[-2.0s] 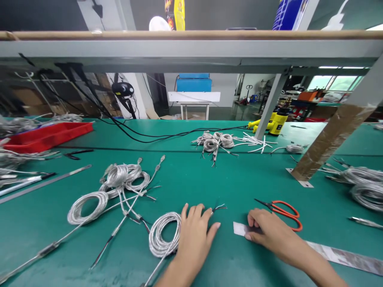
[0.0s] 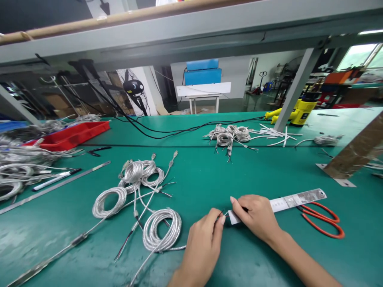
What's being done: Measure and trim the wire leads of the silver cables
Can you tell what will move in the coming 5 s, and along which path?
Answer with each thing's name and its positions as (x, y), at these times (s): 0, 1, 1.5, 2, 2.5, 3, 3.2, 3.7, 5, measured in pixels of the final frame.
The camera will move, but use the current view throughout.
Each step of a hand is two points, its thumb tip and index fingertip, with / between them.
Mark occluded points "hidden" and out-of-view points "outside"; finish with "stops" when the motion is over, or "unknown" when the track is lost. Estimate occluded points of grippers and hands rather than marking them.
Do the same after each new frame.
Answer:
wide steel ruler: (278, 205) (280, 202) (342, 246) (296, 230) (321, 252) (326, 250) (323, 249) (312, 234) (305, 229)
left hand: (221, 218)/(227, 226) (226, 218)/(228, 229) (224, 215)/(229, 224) (233, 224)/(233, 233) (239, 231)/(239, 241) (237, 225)/(236, 239) (236, 225)/(235, 239) (239, 230)/(233, 238) (241, 244)/(239, 252)
right hand: (232, 198)/(242, 217) (232, 200)/(244, 218) (301, 218)/(305, 223) (242, 231)/(236, 225) (252, 242)/(243, 233) (253, 245)/(241, 235) (250, 242)/(241, 237) (247, 229)/(242, 227) (239, 214)/(261, 233)

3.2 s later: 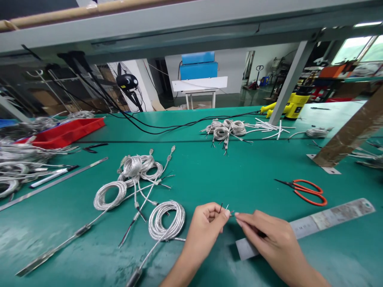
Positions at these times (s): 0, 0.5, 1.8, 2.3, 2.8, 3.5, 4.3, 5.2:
wide steel ruler: (307, 226) (299, 215) (294, 212) (296, 215) (297, 218) (297, 225) (302, 209) (300, 208)
left hand: (231, 209)/(230, 222) (234, 214)/(229, 221) (236, 226)/(234, 233) (229, 213)/(230, 223) (231, 212)/(232, 222) (236, 216)/(235, 223) (241, 230)/(243, 240) (240, 236)/(248, 245)
right hand: (243, 223)/(235, 220) (241, 213)/(236, 212) (234, 201)/(254, 216) (236, 202)/(252, 219) (239, 211)/(238, 216) (239, 217)/(235, 217) (239, 202)/(255, 219) (237, 203)/(257, 219)

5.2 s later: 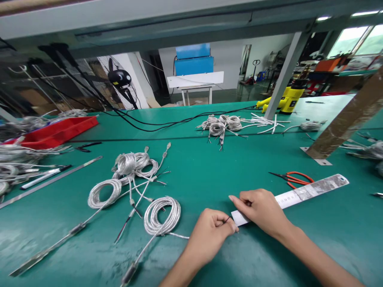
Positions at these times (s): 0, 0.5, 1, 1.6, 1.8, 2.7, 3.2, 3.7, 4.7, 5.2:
coiled silver cable: (162, 216) (162, 216) (162, 216) (167, 218) (168, 217) stops
wide steel ruler: (291, 199) (290, 199) (290, 208) (289, 212) stops
left hand: (234, 227)/(241, 236) (236, 228)/(243, 238) (226, 215)/(230, 216) (227, 203)/(224, 204) (228, 208)/(232, 213) (228, 212)/(233, 215) (228, 209)/(235, 219) (228, 209)/(235, 212) (220, 197)/(225, 199) (223, 204)/(228, 209)
right hand: (232, 197)/(251, 211) (232, 197)/(252, 210) (233, 195)/(247, 211) (227, 201)/(230, 220) (228, 202)/(229, 218) (219, 223)/(219, 233) (216, 229)/(228, 245) (215, 229)/(220, 243) (223, 200)/(220, 201) (227, 194)/(228, 206)

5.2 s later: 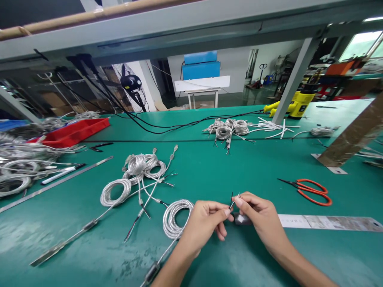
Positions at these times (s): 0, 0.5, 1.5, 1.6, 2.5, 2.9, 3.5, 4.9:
right hand: (235, 199)/(236, 211) (233, 205)/(230, 210) (232, 208)/(233, 213) (233, 208)/(233, 213) (241, 201)/(238, 203) (241, 203)/(235, 202) (223, 223)/(220, 230) (217, 234)/(219, 237)

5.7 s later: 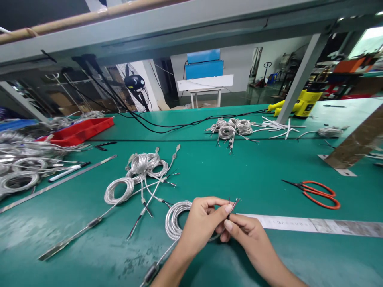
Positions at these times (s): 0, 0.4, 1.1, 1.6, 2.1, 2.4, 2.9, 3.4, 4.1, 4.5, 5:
coiled silver cable: (180, 221) (179, 220) (178, 222) (178, 221) (178, 221) (180, 222) (180, 223) (179, 215) (181, 217) (175, 220) (172, 219)
left hand: (233, 205)/(235, 211) (234, 206)/(231, 212) (232, 204)/(231, 213) (233, 221)/(238, 228) (239, 220)/(241, 230) (238, 214)/(239, 223) (237, 209)/(244, 210) (223, 194)/(228, 187) (226, 197)/(225, 198) (215, 190)/(217, 190) (213, 191)/(216, 193)
right hand: (224, 222)/(218, 233) (225, 223)/(219, 236) (222, 234)/(216, 241) (222, 231)/(217, 244) (223, 232)/(216, 244) (223, 235)/(218, 246) (224, 237)/(219, 249) (223, 195)/(218, 200) (224, 183)/(222, 193) (220, 191)/(218, 191) (211, 206)/(210, 203)

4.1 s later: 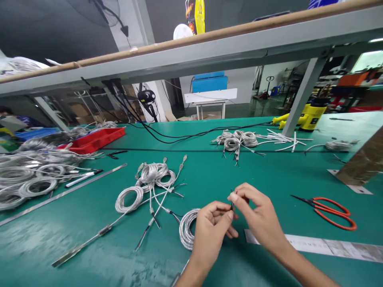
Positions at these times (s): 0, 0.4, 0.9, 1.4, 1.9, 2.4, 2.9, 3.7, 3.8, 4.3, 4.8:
coiled silver cable: (190, 229) (185, 231) (182, 230) (181, 231) (179, 232) (178, 233) (177, 235) (177, 235) (177, 235) (185, 232) (198, 232)
left hand: (235, 210)/(233, 212) (224, 203)/(225, 203) (222, 203)/(225, 206) (222, 203)/(226, 207) (220, 204)/(225, 206) (218, 202)/(223, 203) (218, 204)/(222, 201) (219, 204)/(223, 203) (220, 205)/(224, 204) (231, 213)/(237, 216) (252, 228)/(259, 235)
right hand: (232, 196)/(230, 206) (228, 203)/(226, 204) (220, 218)/(219, 216) (220, 221)/(216, 211) (219, 226)/(215, 224) (218, 234)/(215, 225) (216, 237)/(213, 232) (217, 235)/(215, 239) (217, 235)/(215, 233) (256, 215)/(250, 211) (333, 214)/(317, 203)

